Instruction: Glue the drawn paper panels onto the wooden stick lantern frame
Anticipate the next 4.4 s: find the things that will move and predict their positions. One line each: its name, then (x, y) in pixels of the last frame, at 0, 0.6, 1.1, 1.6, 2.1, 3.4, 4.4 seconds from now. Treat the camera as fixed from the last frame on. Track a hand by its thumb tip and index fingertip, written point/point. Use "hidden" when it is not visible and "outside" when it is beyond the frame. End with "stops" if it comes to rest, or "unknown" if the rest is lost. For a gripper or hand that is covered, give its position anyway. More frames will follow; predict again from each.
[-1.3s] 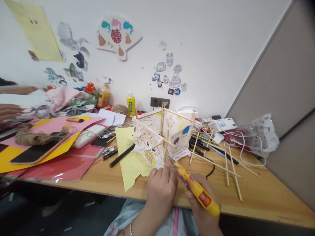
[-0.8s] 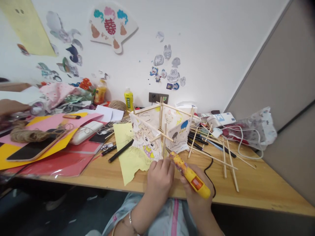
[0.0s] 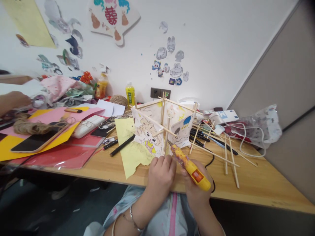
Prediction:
yellow hot glue gun: (190, 168) (190, 170) (188, 172) (187, 173) (186, 176) (189, 180) (189, 146)
left hand: (173, 163)/(174, 165) (172, 166)/(173, 169) (171, 168)/(172, 170) (170, 169)/(171, 171) (170, 171)/(171, 171) (163, 160)/(165, 161) (162, 159)/(162, 160)
right hand: (181, 168)/(181, 167) (181, 170)/(182, 172) (180, 173)/(181, 174) (179, 176)/(183, 178) (179, 177)/(185, 182) (183, 179)/(184, 174) (189, 145)/(181, 145)

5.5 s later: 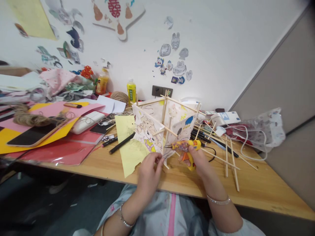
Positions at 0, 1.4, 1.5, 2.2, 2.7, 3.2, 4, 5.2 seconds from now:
yellow hot glue gun: (185, 147) (197, 154) (201, 156) (202, 160) (203, 163) (198, 164) (198, 168) (199, 169)
wooden stick lantern with drawn paper panels: (164, 128) (165, 128) (165, 127) (166, 127) (167, 127) (168, 127) (169, 128) (171, 127)
left hand: (161, 159)/(162, 160) (162, 157)/(162, 155) (162, 152)/(162, 150) (163, 147)/(166, 142) (165, 149)/(170, 140) (167, 138)/(168, 143) (168, 138)/(169, 143) (171, 138)/(174, 141)
right hand: (189, 145)/(179, 147) (200, 155)/(189, 153) (203, 158)/(192, 155) (196, 163)/(194, 155) (195, 165)/(194, 158) (189, 164)/(190, 160) (189, 169)/(192, 164) (192, 171)/(195, 167)

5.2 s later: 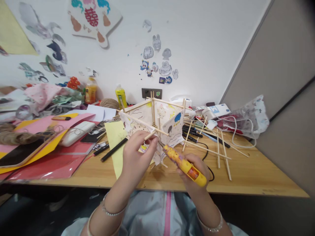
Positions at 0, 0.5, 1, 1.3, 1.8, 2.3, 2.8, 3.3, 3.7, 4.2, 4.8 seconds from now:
yellow hot glue gun: (184, 165) (186, 156) (189, 155) (189, 156) (188, 156) (191, 163) (181, 166) (171, 167) (164, 170) (163, 171) (164, 173)
left hand: (155, 139)/(157, 142) (154, 136)/(152, 125) (158, 133)/(156, 127) (158, 133)/(156, 127) (158, 132)/(156, 127) (155, 133)/(154, 128) (135, 140)/(127, 132) (143, 159)/(143, 160) stops
right hand: (177, 168)/(181, 164) (178, 159)/(181, 156) (182, 158)/(182, 155) (183, 159)/(185, 159) (181, 158)/(182, 158) (184, 166)/(187, 166) (175, 170)/(177, 168) (165, 171)/(170, 169) (159, 173)/(166, 170) (157, 173)/(166, 171) (158, 175)/(166, 173)

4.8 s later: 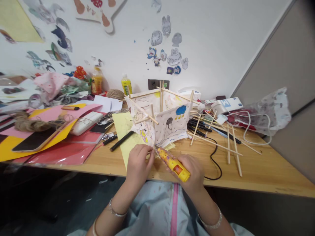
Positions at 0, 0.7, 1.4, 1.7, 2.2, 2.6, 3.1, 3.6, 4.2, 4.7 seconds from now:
yellow hot glue gun: (173, 165) (176, 170) (174, 162) (174, 162) (175, 159) (178, 154) (177, 150) (179, 145) (173, 146) (173, 145)
left hand: (152, 151)/(153, 152) (151, 154)/(154, 151) (147, 157)/(155, 152) stops
right hand: (167, 166)/(175, 165) (170, 169)/(176, 169) (170, 163)/(175, 163) (168, 165)/(175, 161) (169, 160)/(175, 157) (171, 157)/(177, 153) (170, 152)/(176, 150) (172, 145)/(177, 144) (166, 147)/(173, 146) (169, 144)/(174, 145)

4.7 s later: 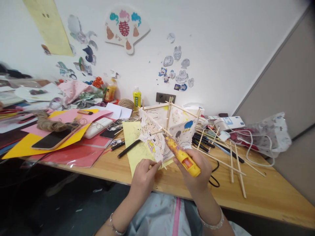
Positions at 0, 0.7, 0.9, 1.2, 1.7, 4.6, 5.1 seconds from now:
yellow hot glue gun: (182, 157) (183, 155) (183, 155) (182, 164) (200, 173) hidden (210, 190)
left hand: (154, 167)/(161, 162) (154, 167)/(161, 162) (154, 167)/(161, 162) (154, 167)/(160, 162) (153, 138)/(153, 130) (164, 116)/(166, 116) (169, 160)/(162, 155)
right hand: (178, 155)/(182, 156) (175, 154)/(182, 154) (175, 155)/(182, 154) (177, 166)/(182, 161) (192, 177)/(196, 166) unknown

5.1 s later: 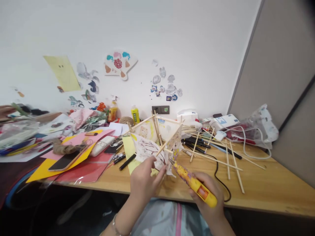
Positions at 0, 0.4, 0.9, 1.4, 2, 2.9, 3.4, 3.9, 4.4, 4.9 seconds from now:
yellow hot glue gun: (194, 184) (194, 180) (181, 181) (183, 183) (190, 176) (189, 176) (189, 179) (188, 181) (193, 189) (178, 178)
left hand: (160, 164)/(154, 159) (161, 160)/(159, 166) (159, 161)/(157, 169) stops
right hand: (190, 189)/(192, 180) (189, 185)/(191, 178) (176, 182)/(181, 178) (177, 183)/(183, 177) (181, 178)/(185, 174) (182, 179)/(186, 176) (182, 182)/(186, 179) (181, 184)/(186, 180) (185, 195)/(188, 181) (170, 180)/(177, 172)

